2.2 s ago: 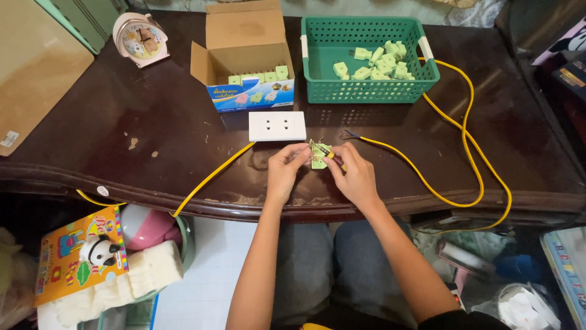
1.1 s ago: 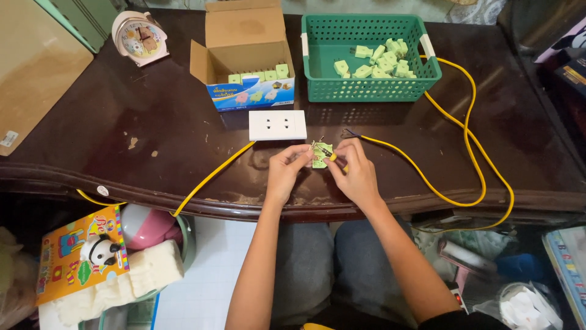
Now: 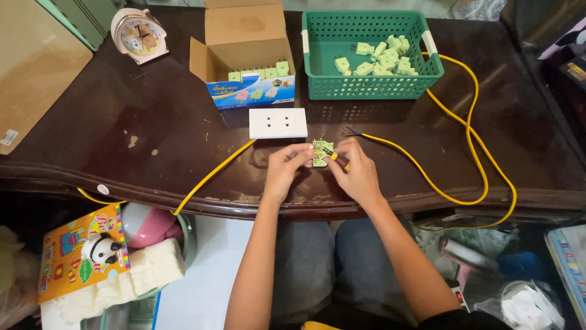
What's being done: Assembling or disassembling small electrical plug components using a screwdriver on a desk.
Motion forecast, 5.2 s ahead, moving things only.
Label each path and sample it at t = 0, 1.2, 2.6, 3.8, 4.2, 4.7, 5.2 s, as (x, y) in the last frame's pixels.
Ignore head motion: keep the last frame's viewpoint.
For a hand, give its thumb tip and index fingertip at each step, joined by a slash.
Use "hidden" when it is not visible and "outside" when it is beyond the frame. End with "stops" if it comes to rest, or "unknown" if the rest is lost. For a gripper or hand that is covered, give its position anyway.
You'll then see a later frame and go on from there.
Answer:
yellow and maroon screwdriver: (333, 156) (333, 156) (333, 151) (331, 153) (330, 158) (332, 157) (343, 149)

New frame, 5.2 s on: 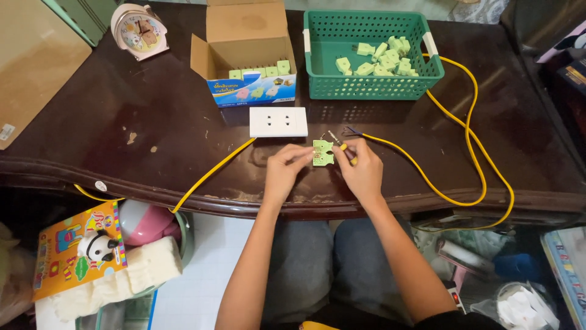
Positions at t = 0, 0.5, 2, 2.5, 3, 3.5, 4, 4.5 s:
yellow and maroon screwdriver: (344, 148) (350, 145) hidden (363, 152) stops
light green plug housing: (323, 153) (323, 153) (325, 156) (323, 159) (321, 158) (329, 153) (335, 153) (338, 150)
left hand: (314, 156)/(314, 147) (311, 165)/(316, 165) (318, 168)/(317, 151) (309, 152)/(306, 141) (301, 148)/(301, 141) (312, 153)/(314, 144) (322, 153)/(316, 145) (318, 155)/(312, 155)
right hand: (333, 150)/(346, 146) (340, 149)/(353, 146) (326, 157)/(328, 146) (322, 166)/(322, 156) (319, 166)/(319, 161) (330, 159)/(330, 152) (334, 157)/(335, 151) (335, 154)/(337, 147)

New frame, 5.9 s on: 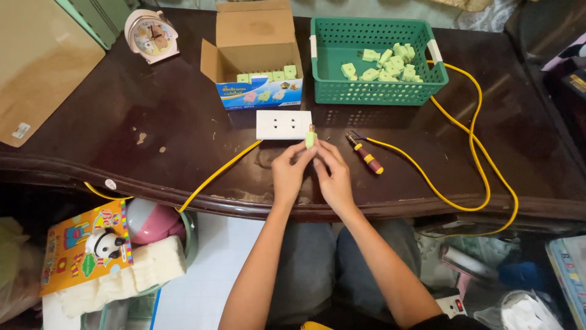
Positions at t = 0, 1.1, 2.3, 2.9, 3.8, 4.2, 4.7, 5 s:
yellow and maroon screwdriver: (364, 154) (364, 154) (364, 154) (364, 154) (321, 155) (323, 156) stops
left hand: (316, 150)/(311, 139) (310, 146)/(306, 138) (297, 143)/(303, 140) (299, 145)/(304, 142) (296, 146)/(298, 142) (300, 147)/(301, 141) stops
right hand: (316, 159)/(314, 141) (322, 142)/(329, 141) (305, 152)/(302, 139) (306, 141)/(313, 129) (313, 166)/(322, 156) (318, 160)/(322, 159) (317, 167)/(329, 153) (316, 164)/(321, 155)

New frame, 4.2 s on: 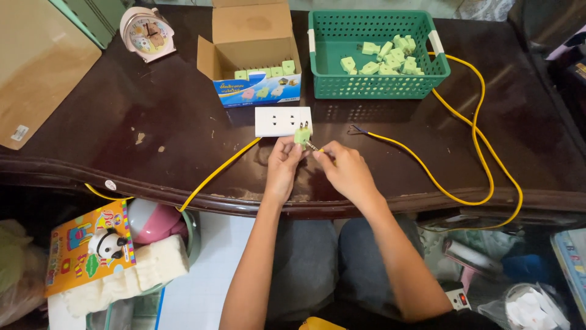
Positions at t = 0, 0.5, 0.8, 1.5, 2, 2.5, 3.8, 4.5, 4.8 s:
yellow and maroon screwdriver: (320, 152) (323, 154) (324, 154) (323, 157) (322, 154) (325, 152) (324, 170) stops
right hand: (318, 156)/(322, 154) (317, 163)/(328, 148) (316, 159)/(321, 151) (315, 161)/(328, 154) (320, 157)/(323, 145) (319, 155)/(324, 151) (319, 152)/(315, 172) (319, 152)/(309, 169) (320, 152)/(313, 165)

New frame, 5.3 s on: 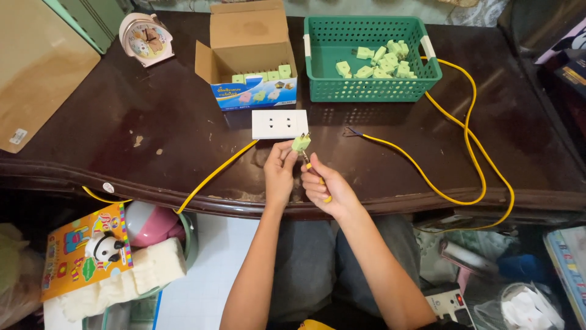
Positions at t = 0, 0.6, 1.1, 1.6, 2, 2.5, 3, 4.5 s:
yellow and maroon screwdriver: (313, 171) (330, 156) (327, 153) (336, 144) (338, 140) (339, 142) (339, 144) (344, 142)
light green plug housing: (300, 144) (313, 155) (313, 158) (237, 41) (234, 63) hidden hidden (236, 66)
light green plug: (343, 69) (343, 69) (343, 69) (343, 69) (343, 69) (343, 69) (343, 69) (356, 47)
left hand: (295, 151)/(297, 140) (305, 157)/(306, 139) (312, 173)/(310, 150) (235, 65)/(228, 40) (221, 66)/(224, 64) (223, 68)/(223, 73) (223, 68)/(225, 74) (348, 56)/(352, 41)
right hand: (313, 155)/(303, 167) (320, 151)/(318, 154) (317, 156)/(317, 159) (327, 142)/(322, 147) (330, 137)/(324, 143) (332, 141)/(326, 141) (331, 142)/(325, 142) (338, 137)/(330, 136)

